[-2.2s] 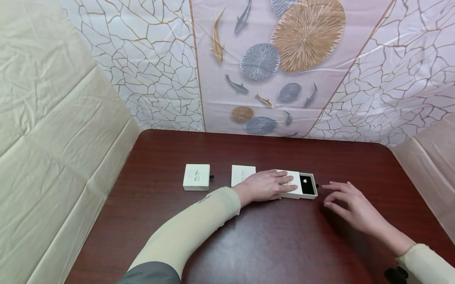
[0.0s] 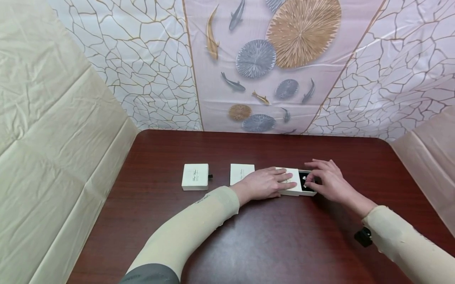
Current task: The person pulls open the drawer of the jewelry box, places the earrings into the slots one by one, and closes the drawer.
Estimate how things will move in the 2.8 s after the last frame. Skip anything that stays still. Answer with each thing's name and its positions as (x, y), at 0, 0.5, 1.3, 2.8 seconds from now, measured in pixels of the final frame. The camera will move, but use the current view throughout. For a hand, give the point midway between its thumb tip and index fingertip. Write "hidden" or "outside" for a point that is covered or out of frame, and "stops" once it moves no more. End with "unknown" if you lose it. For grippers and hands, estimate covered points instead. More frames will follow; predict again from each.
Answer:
right hand: (310, 184) (319, 178) (318, 184) (306, 182)

